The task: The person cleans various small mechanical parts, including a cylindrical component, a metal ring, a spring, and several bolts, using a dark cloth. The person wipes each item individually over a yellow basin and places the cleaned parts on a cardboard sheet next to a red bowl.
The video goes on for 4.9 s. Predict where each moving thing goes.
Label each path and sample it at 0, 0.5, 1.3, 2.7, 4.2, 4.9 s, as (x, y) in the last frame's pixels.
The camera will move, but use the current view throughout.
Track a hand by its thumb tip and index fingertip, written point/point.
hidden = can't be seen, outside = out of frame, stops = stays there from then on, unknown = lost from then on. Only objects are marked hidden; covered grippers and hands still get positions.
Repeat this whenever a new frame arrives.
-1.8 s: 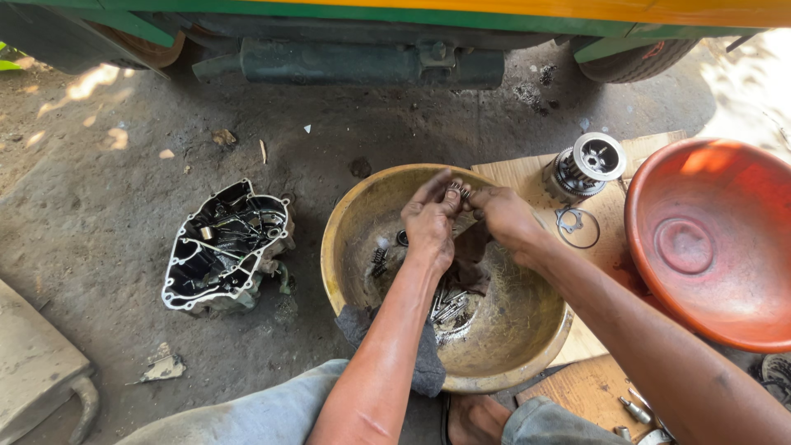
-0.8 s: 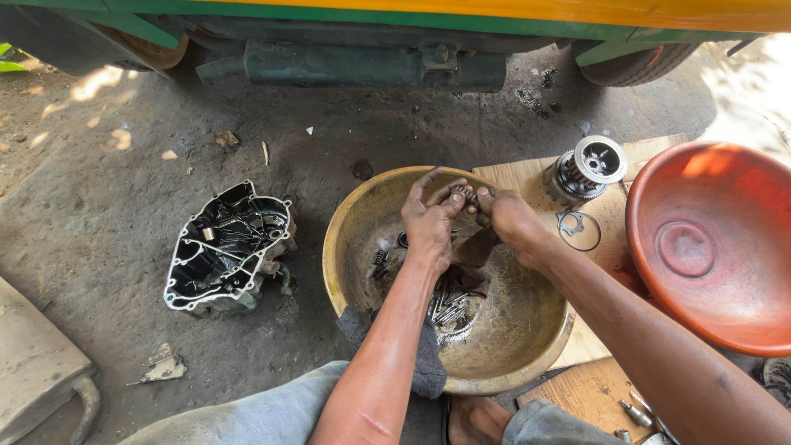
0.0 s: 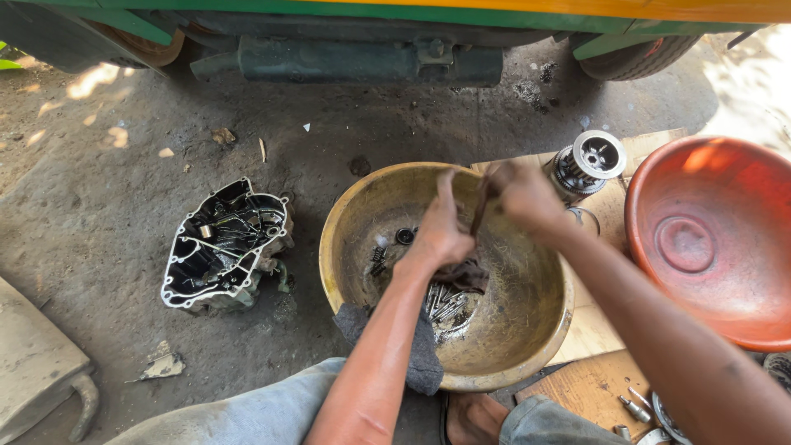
dark brown cloth: (467, 257) (459, 251) (462, 255) (472, 260) (447, 187) (397, 194)
small coil spring: (453, 209) (454, 212) (402, 174) hidden (582, 217) (582, 217)
left hand: (462, 252)/(455, 170) (456, 212)/(418, 172) (396, 177)/(383, 159) (448, 244)/(442, 225) (427, 154)/(438, 167) (387, 164)/(391, 148)
right hand: (495, 172)/(490, 187) (458, 224)/(473, 176) (505, 249)/(492, 240) (572, 219)/(575, 218) (490, 155)/(480, 156) (464, 241)/(473, 245)

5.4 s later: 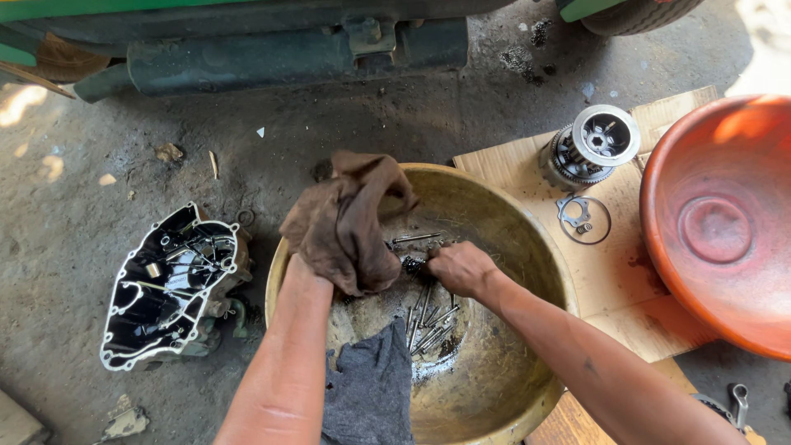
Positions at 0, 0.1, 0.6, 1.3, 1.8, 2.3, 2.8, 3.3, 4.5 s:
dark brown cloth: (349, 222) (354, 226) (414, 247) (429, 256) (423, 252) (418, 241) (409, 242) (407, 238) (384, 239)
long steel bolt: (418, 237) (418, 237) (435, 225) (461, 206) (457, 206) (449, 198) (444, 202) (423, 183) (485, 177)
left hand: (337, 179)/(346, 163) (344, 176)/(353, 160) (428, 221)/(439, 216) (431, 217)/(444, 221) (414, 212)/(425, 223) (403, 205)/(417, 215) (403, 207)/(413, 219) (403, 200)/(419, 210) (393, 206)/(411, 211)
right hand: (444, 264)/(445, 274) (446, 265)/(446, 270) (456, 221)/(450, 212) (472, 195)/(460, 193) (467, 189)/(479, 203) (461, 182)/(475, 194) (463, 193)/(455, 178) (445, 204)/(444, 196) (495, 156)/(480, 164)

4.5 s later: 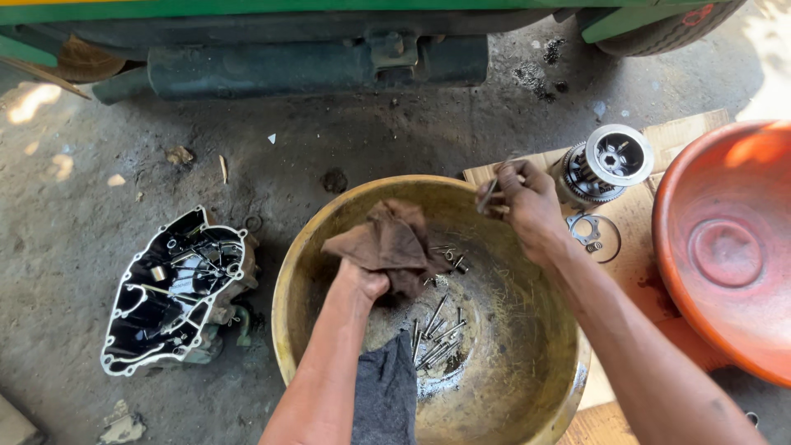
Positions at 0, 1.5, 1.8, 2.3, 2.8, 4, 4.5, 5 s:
dark brown cloth: (389, 245) (418, 227) (412, 228) (412, 226) (411, 222) (405, 233) (399, 246) (405, 241)
left hand: (400, 212)/(418, 218) (443, 211)/(447, 208) (440, 209)/(449, 208) (424, 201)/(439, 210) (419, 188)/(445, 194) (423, 221)/(424, 229) (433, 220)/(439, 233) (441, 218)/(436, 230)
right hand: (505, 165)/(489, 173) (463, 226)/(454, 202) (458, 227)/(459, 219) (454, 229)/(455, 229) (443, 207)/(438, 231) (459, 223)/(461, 223) (444, 228)/(448, 219) (454, 233)/(448, 228)

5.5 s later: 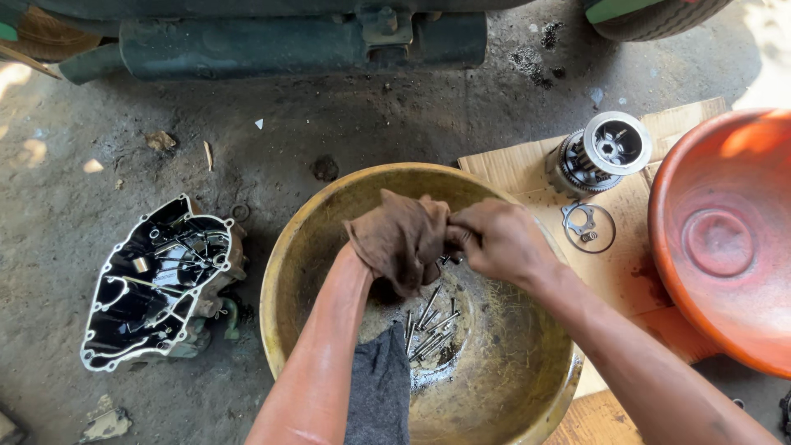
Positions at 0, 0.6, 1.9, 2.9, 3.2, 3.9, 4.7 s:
long steel bolt: hidden (586, 211) (562, 238) stops
left hand: (437, 207)/(441, 225) (405, 170)/(427, 204) (412, 196)/(428, 214) (417, 195)/(437, 208) (423, 199)/(443, 211) (442, 220)/(420, 219) (408, 227)/(396, 230)
right hand: (458, 232)/(457, 235) (579, 222)/(581, 224) (476, 238)/(477, 238) (453, 228)/(449, 211) (455, 228)/(453, 214) (461, 220)/(450, 215) (454, 215)/(444, 214)

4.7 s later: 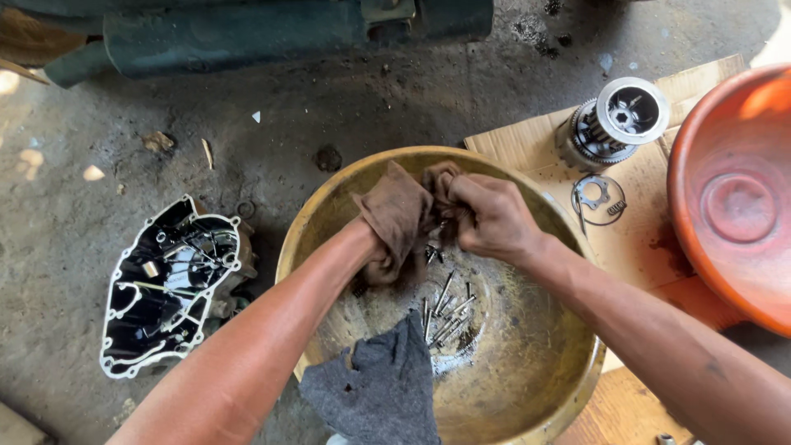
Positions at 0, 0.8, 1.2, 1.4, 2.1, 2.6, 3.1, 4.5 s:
dark brown cloth: (404, 216) (390, 235) (392, 230) (399, 231) (386, 238) (383, 241) (387, 249) (390, 245)
steel bolt: hidden hidden hidden hidden (417, 221) (422, 228) (424, 240) hidden
left hand: (418, 214)/(406, 219) (400, 253)/(392, 229) (416, 222)/(407, 230) (431, 212)/(431, 215) (413, 254)/(425, 215) (397, 210)/(419, 217) (428, 262)/(422, 260) (423, 231)/(426, 232)
right hand: (466, 200)/(455, 199) (441, 218)/(432, 210) (433, 212)/(426, 211) (439, 213)/(434, 221) (471, 222)/(467, 222) (431, 238)/(424, 215) (443, 234)/(432, 227) (436, 221)/(444, 222)

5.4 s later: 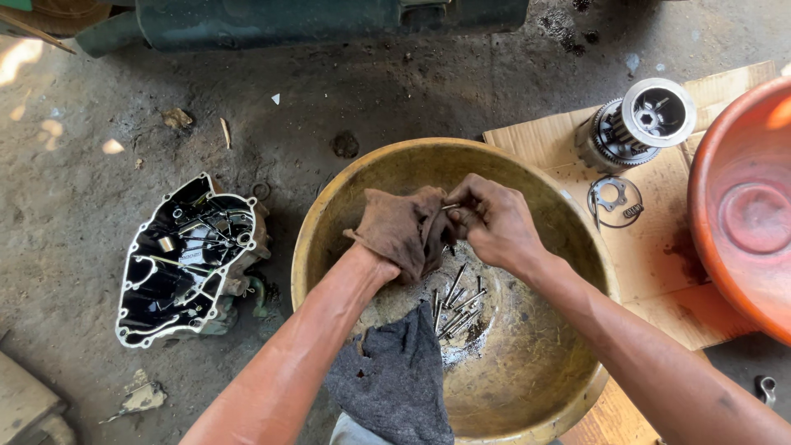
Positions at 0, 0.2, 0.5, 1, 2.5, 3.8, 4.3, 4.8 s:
dark brown cloth: (402, 231) (395, 230) (399, 232) (404, 226) (360, 224) (398, 230) (388, 247) (394, 243)
steel bolt: (451, 206) (439, 203) (442, 206) hidden (611, 217) stops
left hand: (417, 193)/(437, 197) (400, 190)/(422, 201) (411, 188)/(428, 197) (448, 206)/(444, 212) (373, 219)/(360, 197) (422, 197)/(436, 193) (424, 248)/(423, 222) (424, 223)/(407, 249)
right hand: (460, 212)/(455, 207) (451, 209)/(452, 214) (451, 210)/(445, 201) (454, 197)/(451, 199) (450, 227)/(453, 224) (450, 194)/(441, 186) (443, 227)/(431, 220) (444, 207)/(438, 218)

